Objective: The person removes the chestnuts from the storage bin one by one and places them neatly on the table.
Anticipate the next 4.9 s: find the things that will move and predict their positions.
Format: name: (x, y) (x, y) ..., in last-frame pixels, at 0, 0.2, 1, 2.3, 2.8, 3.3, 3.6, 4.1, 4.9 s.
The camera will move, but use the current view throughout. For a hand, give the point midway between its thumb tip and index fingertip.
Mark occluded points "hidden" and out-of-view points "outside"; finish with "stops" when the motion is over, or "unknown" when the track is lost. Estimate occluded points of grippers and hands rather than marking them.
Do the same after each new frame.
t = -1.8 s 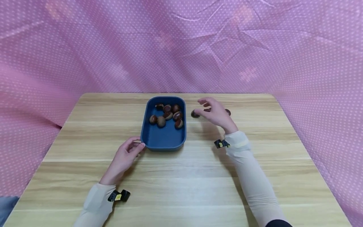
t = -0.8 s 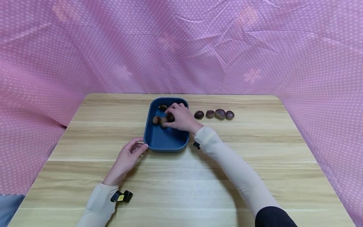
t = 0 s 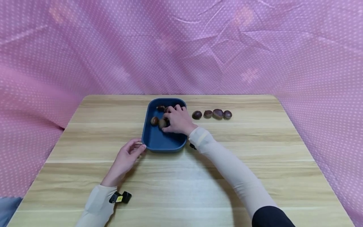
brown chestnut: (162, 124) (162, 123) (170, 111) (198, 118) (198, 122) stops
right hand: (160, 123) (160, 123) (169, 113) (196, 119) (196, 124) (197, 125) (197, 124) (184, 118) (176, 114)

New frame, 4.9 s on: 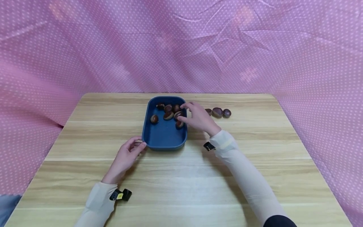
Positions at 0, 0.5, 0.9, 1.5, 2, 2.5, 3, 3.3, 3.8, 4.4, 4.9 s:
brown chestnut: (154, 119) (154, 119) (154, 119) (154, 119) (154, 118) (153, 114) (163, 103) (186, 104) (210, 114) (210, 119) (209, 121)
right hand: (176, 112) (152, 101) (151, 109) (152, 118) (151, 121) (150, 116) (161, 104) (182, 105) (205, 116) (207, 120) (206, 121)

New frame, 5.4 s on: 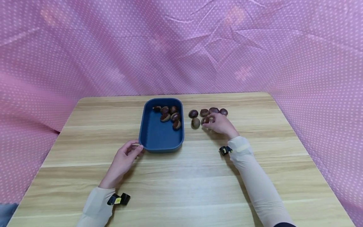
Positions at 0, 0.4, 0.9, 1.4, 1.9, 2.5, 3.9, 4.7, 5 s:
brown chestnut: (157, 109) (157, 109) (157, 109) (157, 109) (156, 108) (156, 108) (161, 106) (211, 112) (215, 117)
right hand: (203, 121) (189, 111) (156, 96) (155, 105) (155, 108) (154, 109) (160, 105) (209, 113) (213, 118)

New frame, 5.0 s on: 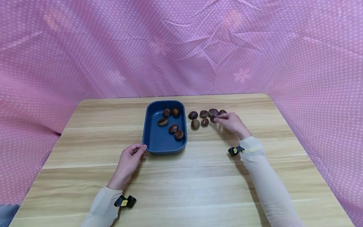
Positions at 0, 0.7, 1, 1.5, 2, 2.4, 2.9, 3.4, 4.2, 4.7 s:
brown chestnut: (163, 122) (163, 122) (163, 122) (163, 122) (163, 122) (162, 122) (161, 123) (164, 115) (203, 110) (222, 112)
right hand: (212, 119) (214, 120) (201, 109) (167, 111) (160, 120) (163, 124) (160, 123) (165, 117) (203, 113) (220, 114)

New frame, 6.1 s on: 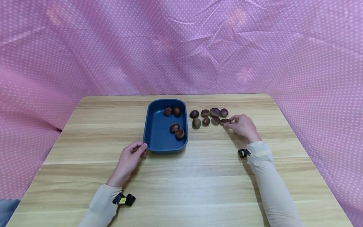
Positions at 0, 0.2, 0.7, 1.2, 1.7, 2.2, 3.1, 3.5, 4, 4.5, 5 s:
brown chestnut: (174, 128) (174, 128) (174, 128) (174, 128) (174, 127) (174, 128) (173, 129) (179, 123) (197, 121) (199, 128) (198, 132)
right hand: (224, 123) (224, 123) (212, 114) (176, 124) (172, 127) (171, 128) (172, 130) (178, 124) (195, 124) (197, 129) (197, 133)

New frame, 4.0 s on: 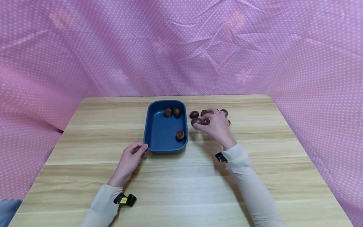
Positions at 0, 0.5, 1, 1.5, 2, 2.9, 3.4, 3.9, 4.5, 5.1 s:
brown chestnut: (197, 122) (199, 129) (198, 132) (199, 133) hidden hidden (200, 135) stops
brown chestnut: (180, 136) (180, 136) (180, 136) (180, 136) (180, 136) (180, 131) (194, 124) (212, 123) (212, 131) (211, 132)
right hand: (195, 124) (197, 129) (197, 133) (197, 129) (179, 131) (177, 133) (191, 126) (209, 124) (209, 132) (205, 127)

